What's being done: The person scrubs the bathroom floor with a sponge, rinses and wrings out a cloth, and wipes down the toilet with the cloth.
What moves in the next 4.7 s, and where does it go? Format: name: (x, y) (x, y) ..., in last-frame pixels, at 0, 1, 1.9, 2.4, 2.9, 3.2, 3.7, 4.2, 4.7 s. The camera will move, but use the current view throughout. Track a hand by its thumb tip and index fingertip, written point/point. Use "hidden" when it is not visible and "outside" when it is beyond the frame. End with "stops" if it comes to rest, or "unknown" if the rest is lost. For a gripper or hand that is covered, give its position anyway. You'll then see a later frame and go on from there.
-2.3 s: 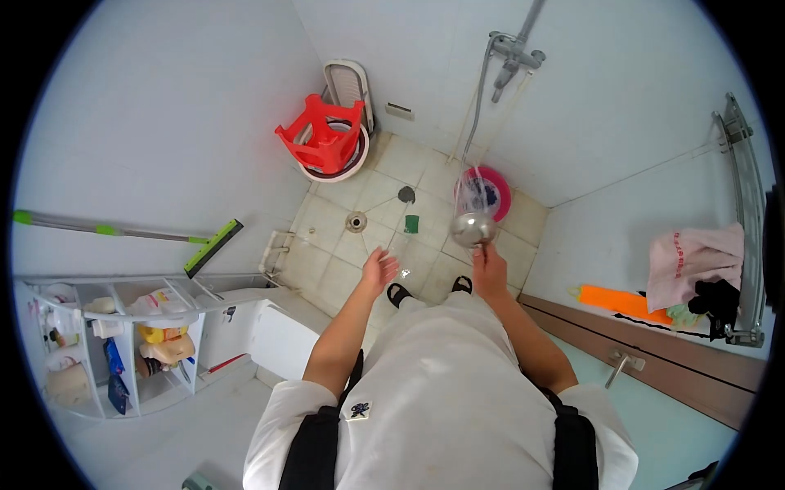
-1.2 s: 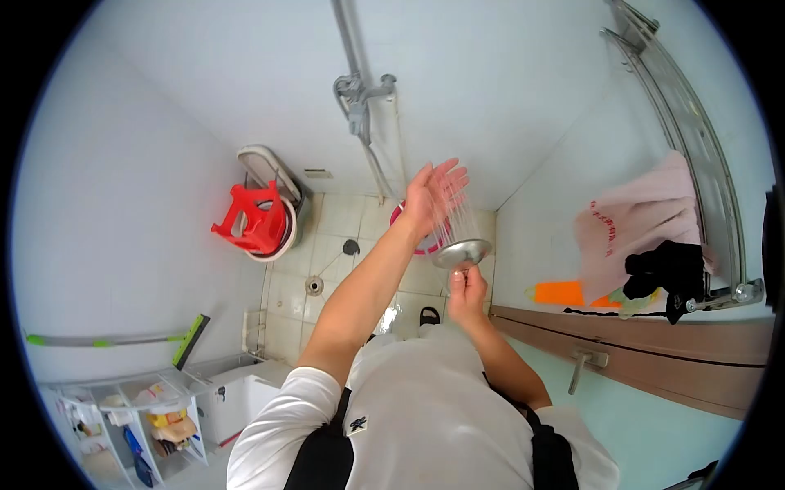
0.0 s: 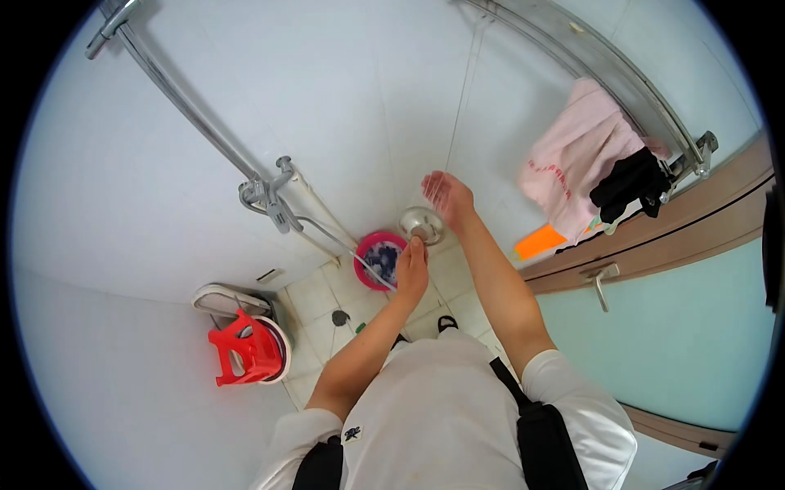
chrome handheld shower head: (421, 227) (472, 168) outside (337, 3) (476, 102) (513, 114) (493, 145) (481, 210) (492, 217)
left hand: (414, 237)/(425, 257) (416, 266)/(409, 251) (357, 386)/(355, 385) (321, 232)/(323, 221) (354, 374)/(354, 378) (360, 389)/(357, 390) (354, 359)/(355, 361) (352, 371)/(354, 374) (351, 363)/(354, 367)
right hand: (445, 171)/(434, 174) (470, 199)/(456, 212) outside (360, 40)/(363, 56) (474, 132)/(472, 140) (502, 139)/(501, 144) (485, 171)/(484, 176) (479, 234)/(477, 243) (490, 241)/(490, 251)

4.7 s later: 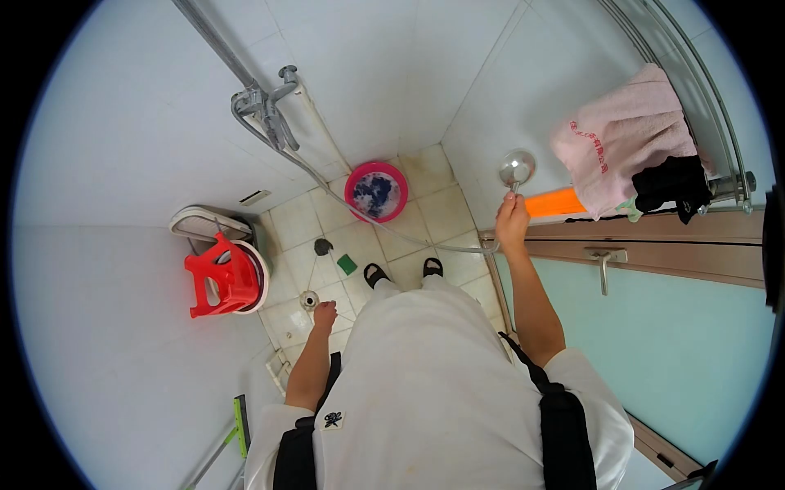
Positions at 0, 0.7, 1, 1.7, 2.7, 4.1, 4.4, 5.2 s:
chrome handheld shower head: (516, 169) (544, 197) (531, 209) (457, 175) (305, 209) (111, 333) (57, 293) (140, 433)
left hand: (334, 301)/(336, 305) (337, 300)/(338, 303) (336, 298)/(337, 302) (321, 304)/(323, 308) (389, 396)/(393, 395) (361, 411)/(366, 410) (359, 402)/(354, 401) (384, 391)/(392, 386)
right hand: (510, 194)/(506, 204) (525, 214)/(526, 221) (516, 227)/(517, 234) (450, 198)/(447, 205) (317, 230)/(320, 224) (125, 348)/(130, 344) (71, 312)/(77, 310) (151, 439)/(152, 431)

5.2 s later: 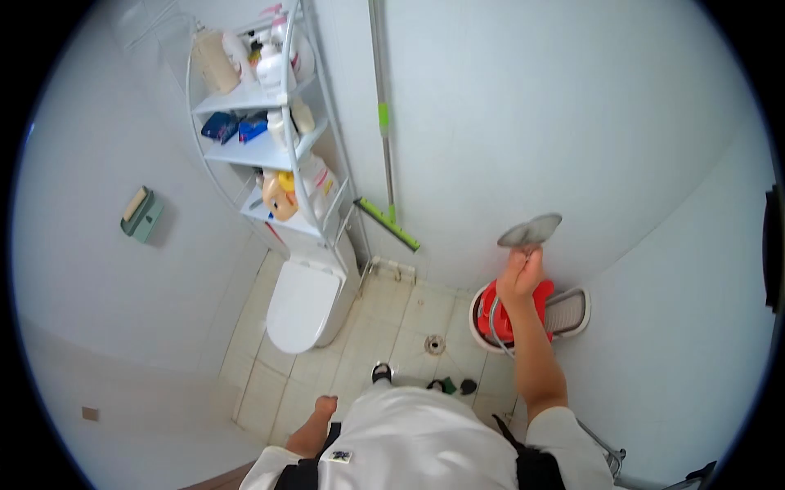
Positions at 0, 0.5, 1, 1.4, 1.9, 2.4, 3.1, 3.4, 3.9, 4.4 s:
chrome handheld shower head: (530, 232) (475, 272) (465, 310) (476, 317) (486, 322) (469, 327) (475, 337) (473, 339) (444, 351) (444, 384)
left hand: (336, 397)/(334, 403) (339, 389)/(337, 392) (339, 386)/(336, 389) (338, 380)/(336, 383) (340, 375)/(338, 378) (339, 367)/(337, 371) (343, 366)/(340, 369) (343, 366)/(340, 369) (336, 367)/(332, 370) (341, 362)/(338, 364)
right hand: (517, 252)/(517, 248) (472, 293)/(475, 295) (464, 328)/(468, 331) (471, 334)/(473, 340) (476, 339)/(479, 345) (463, 345)/(466, 349) (467, 354)/(470, 358) (465, 356)/(468, 360) (437, 366)/(441, 368) (440, 402)/(444, 404)

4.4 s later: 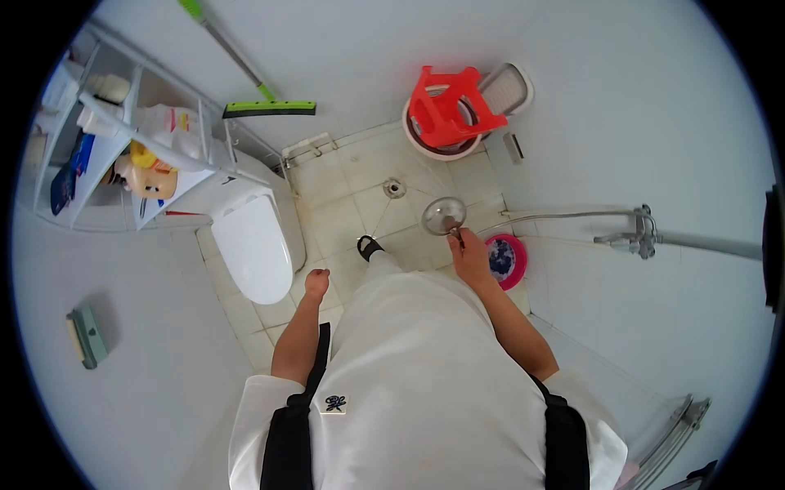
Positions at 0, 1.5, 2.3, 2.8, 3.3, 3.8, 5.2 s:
chrome handheld shower head: (444, 217) (521, 272) (439, 290) (487, 300) (434, 309) (448, 310) (487, 236)
left hand: (327, 270)/(326, 273) (348, 335)/(344, 333) (332, 343)/(330, 344) (318, 323)/(316, 324) (321, 318)/(318, 317) (333, 323)/(330, 323) (484, 263)/(481, 271)
right hand: (453, 238)/(458, 238) (519, 292)/(518, 291) (445, 311)/(448, 308) (478, 319)/(480, 317) (432, 327)/(434, 317) (442, 327)/(446, 324) (513, 303)/(512, 303)

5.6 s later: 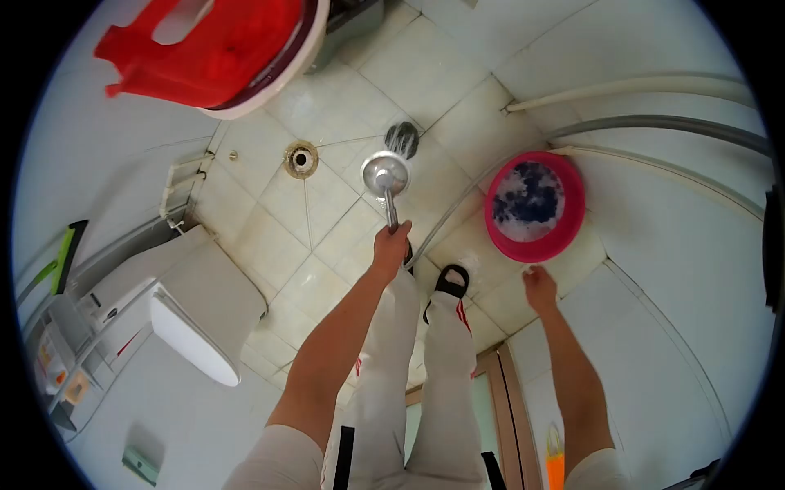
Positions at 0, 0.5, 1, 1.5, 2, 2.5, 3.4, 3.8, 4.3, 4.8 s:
chrome handheld shower head: (385, 176) (430, 148) (451, 130) stops
blue cloth: (530, 200) (527, 194) (536, 227) (621, 384) outside outside hidden hidden hidden outside
left hand: (408, 221)/(405, 235) (437, 161)/(433, 164) (452, 215)/(447, 204) (616, 395)/(625, 359) outside outside unknown
right hand: (524, 274)/(530, 268) (513, 212)/(527, 191) (549, 242)/(551, 234) (653, 419)/(647, 384) outside unknown

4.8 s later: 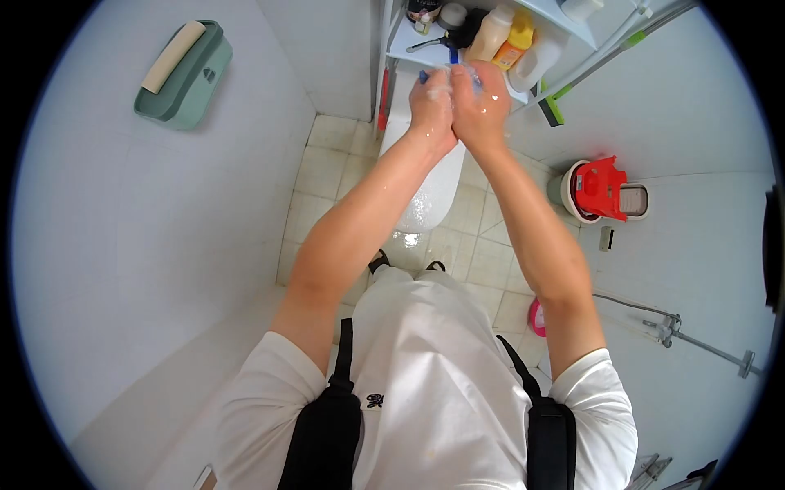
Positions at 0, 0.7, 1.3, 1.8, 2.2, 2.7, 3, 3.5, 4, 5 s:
blue cloth: (451, 80) (545, 77) (507, 127) (452, 183) (443, 185) (463, 91) (392, 97) (390, 95) (392, 116) (462, 130)
left hand: (445, 65)/(458, 66) (563, 43)/(550, 53) (516, 114)/(507, 103) (415, 147)/(425, 147) (489, 199)/(477, 184) (423, 232)/(417, 227) (396, 243)/(393, 242) (382, 232)/(383, 232) (384, 241)/(383, 242) (393, 231)/(394, 232)
right hand: (458, 70)/(462, 68) (579, 44)/(570, 50) (524, 131)/(537, 116) (498, 172)/(481, 170) (463, 168)/(442, 172) (454, 98)/(459, 81) (399, 97)/(394, 95) (399, 96)/(392, 93) (403, 115)/(397, 113) (470, 134)/(471, 133)

